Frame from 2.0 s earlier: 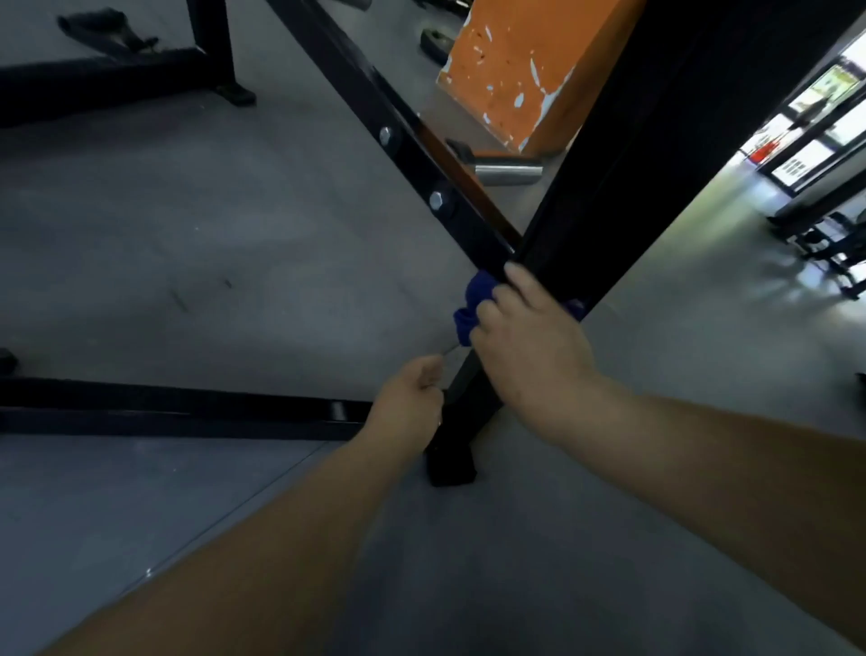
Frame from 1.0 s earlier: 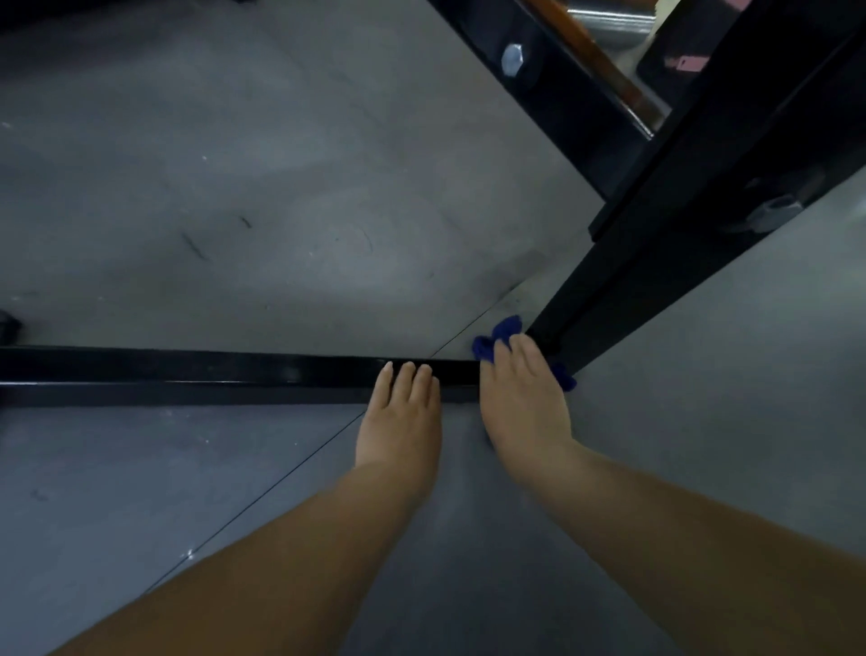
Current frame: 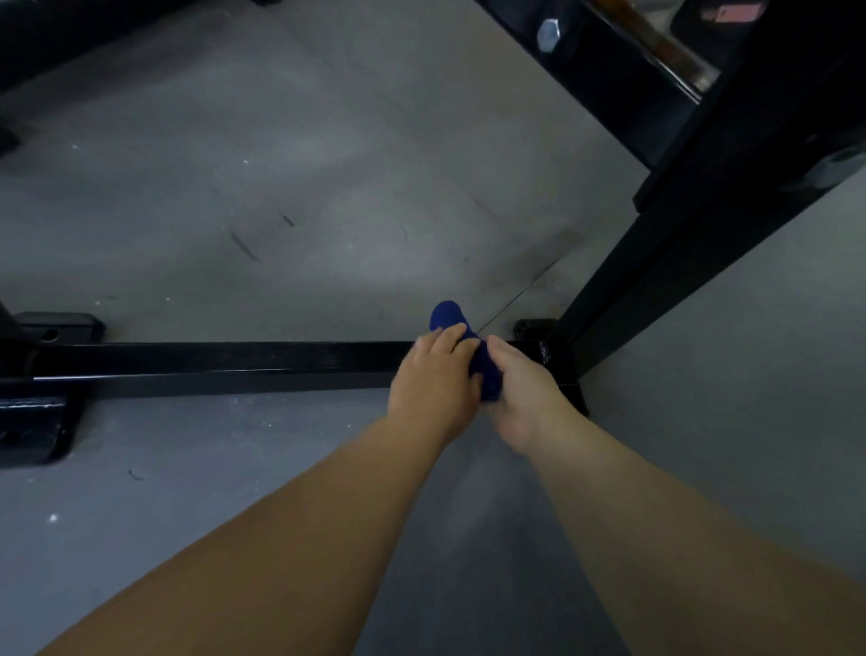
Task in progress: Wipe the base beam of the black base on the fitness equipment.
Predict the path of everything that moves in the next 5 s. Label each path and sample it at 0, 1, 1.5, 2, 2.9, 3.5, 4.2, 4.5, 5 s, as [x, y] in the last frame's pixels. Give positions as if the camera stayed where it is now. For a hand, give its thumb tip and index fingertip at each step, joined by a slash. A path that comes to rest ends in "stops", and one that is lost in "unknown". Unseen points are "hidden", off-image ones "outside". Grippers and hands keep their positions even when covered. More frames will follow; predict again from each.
blue cleaning cloth: [464, 345] [222, 336] [53, 329] [200, 350] [295, 371] [411, 364] [425, 361] [433, 372] [505, 366]
left hand: [480, 364]/[475, 323] [195, 396]/[228, 351] [83, 385]/[88, 355] [181, 336]/[213, 334] [274, 395]/[292, 337] [395, 367]/[394, 336] [367, 392]/[362, 309] [320, 383]/[330, 317] [291, 420]/[307, 338]
right hand: [486, 342]/[471, 339] [307, 419]/[306, 366] [319, 432]/[307, 388] [385, 419]/[359, 407] [440, 412]/[418, 398] [417, 401]/[421, 337] [432, 379]/[422, 325] [449, 374]/[422, 329] [510, 355]/[499, 330]

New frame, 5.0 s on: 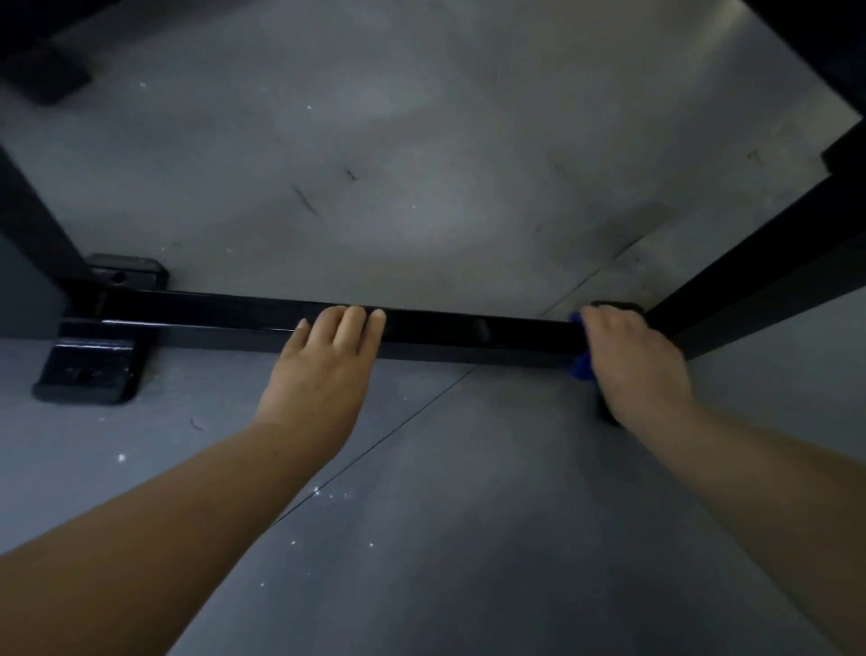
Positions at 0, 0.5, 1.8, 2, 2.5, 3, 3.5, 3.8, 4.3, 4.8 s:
blue cleaning cloth: [582, 352] [541, 353] outside outside hidden hidden hidden hidden outside outside
left hand: [349, 388]/[371, 303] [296, 387]/[297, 308] outside outside unknown
right hand: [590, 340]/[579, 311] [524, 370]/[525, 369] outside outside unknown

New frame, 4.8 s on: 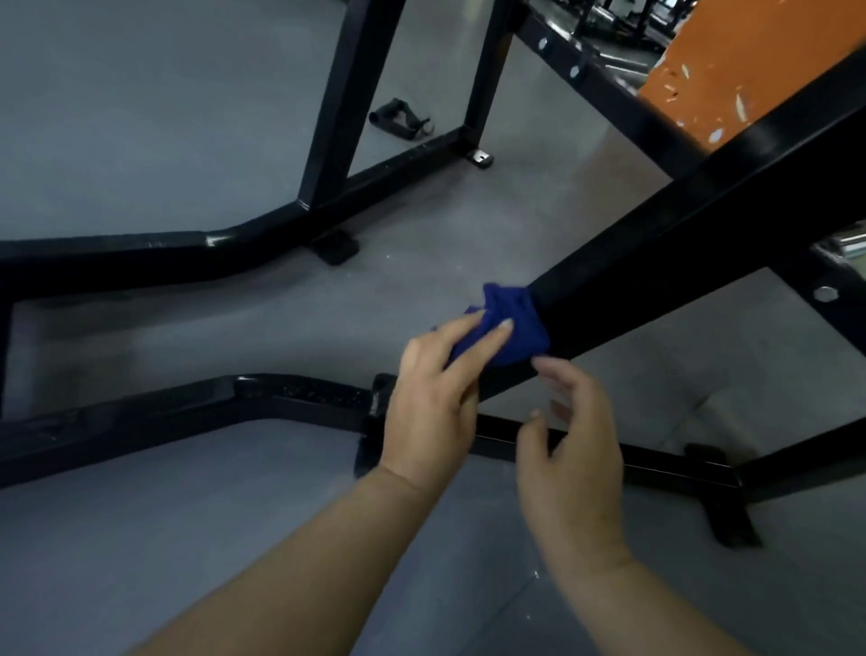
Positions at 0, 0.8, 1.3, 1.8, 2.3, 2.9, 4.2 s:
blue cleaning cloth: [503, 326] [338, 384] [304, 381] [148, 384] [73, 405] [288, 377] [395, 434]
left hand: [465, 367]/[497, 320] [356, 419]/[372, 374] [299, 412]/[316, 371] [131, 407]/[113, 376] [93, 449]/[97, 382] [297, 400]/[311, 369] [400, 439]/[383, 427]
right hand: [532, 411]/[529, 355] [401, 420]/[391, 359] [405, 424]/[392, 366] [388, 449]/[377, 392] [309, 463]/[298, 400] [342, 460]/[342, 411] [510, 489]/[500, 466]

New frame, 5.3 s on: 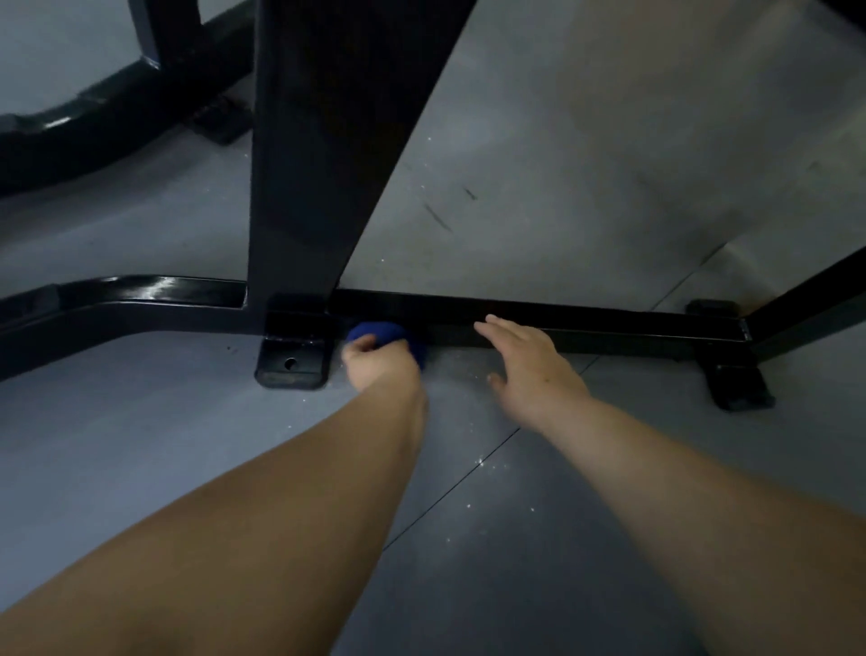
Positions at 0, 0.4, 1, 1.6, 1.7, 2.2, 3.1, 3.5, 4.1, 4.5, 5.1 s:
blue cleaning cloth: [383, 338] [418, 346] [452, 339] [213, 117] [241, 32] outside outside outside outside outside outside
left hand: [403, 343]/[384, 331] [434, 345]/[410, 332] [452, 340]/[443, 333] [212, 194]/[210, 121] [219, 146]/[238, 52] outside outside outside outside outside outside
right hand: [493, 371]/[477, 315] [534, 362]/[523, 309] [529, 362]/[523, 306] [327, 315]/[349, 260] [328, 340]/[314, 298] outside outside outside outside outside outside

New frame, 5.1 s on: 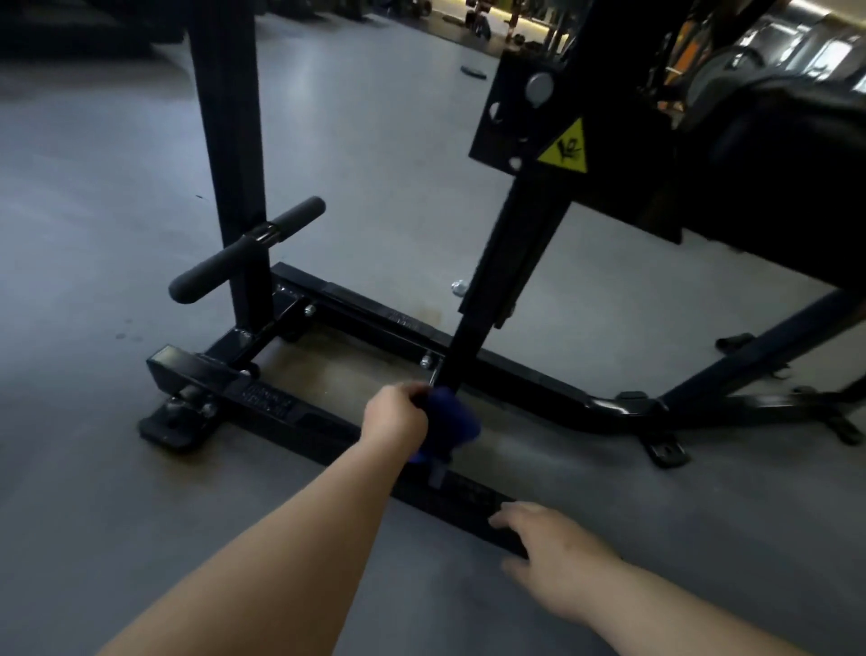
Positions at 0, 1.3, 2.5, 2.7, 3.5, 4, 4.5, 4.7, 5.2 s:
blue cleaning cloth: [444, 422] [512, 300] [450, 444] [420, 431] [577, 112] [593, 189] outside outside outside
left hand: [411, 412]/[432, 389] [487, 314]/[505, 289] [444, 430]/[452, 421] [404, 420]/[415, 409] [540, 136]/[566, 82] [546, 210]/[581, 173] outside outside outside
right hand: [499, 552]/[482, 505] [551, 449]/[528, 417] [562, 610]/[562, 518] [564, 611]/[563, 516] [831, 186]/outside [808, 250]/outside [823, 248]/outside [824, 289]/outside outside

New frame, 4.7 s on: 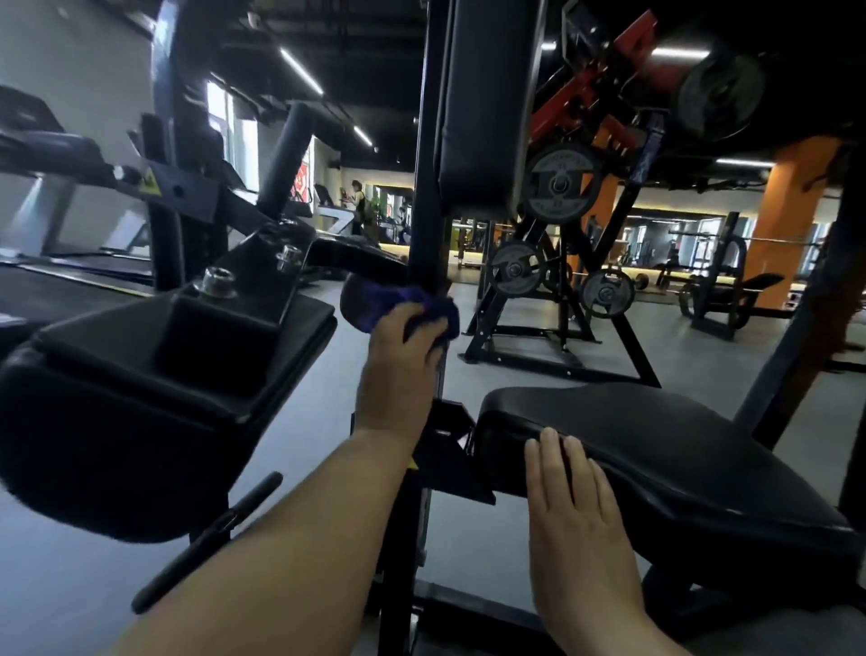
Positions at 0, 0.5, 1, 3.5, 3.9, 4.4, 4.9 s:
blue cleaning cloth: [413, 311] [436, 297] [424, 299] hidden [440, 37] outside outside
left hand: [428, 345]/[432, 315] [423, 317]/[437, 296] [402, 325]/[418, 307] [398, 139]/[408, 131] [414, 51]/[440, 30] outside outside
right hand: [555, 542]/[545, 448] [558, 496]/[548, 446] [550, 525]/[548, 447] [448, 381]/[448, 364] [461, 101]/outside [475, 117]/outside [469, 117]/outside

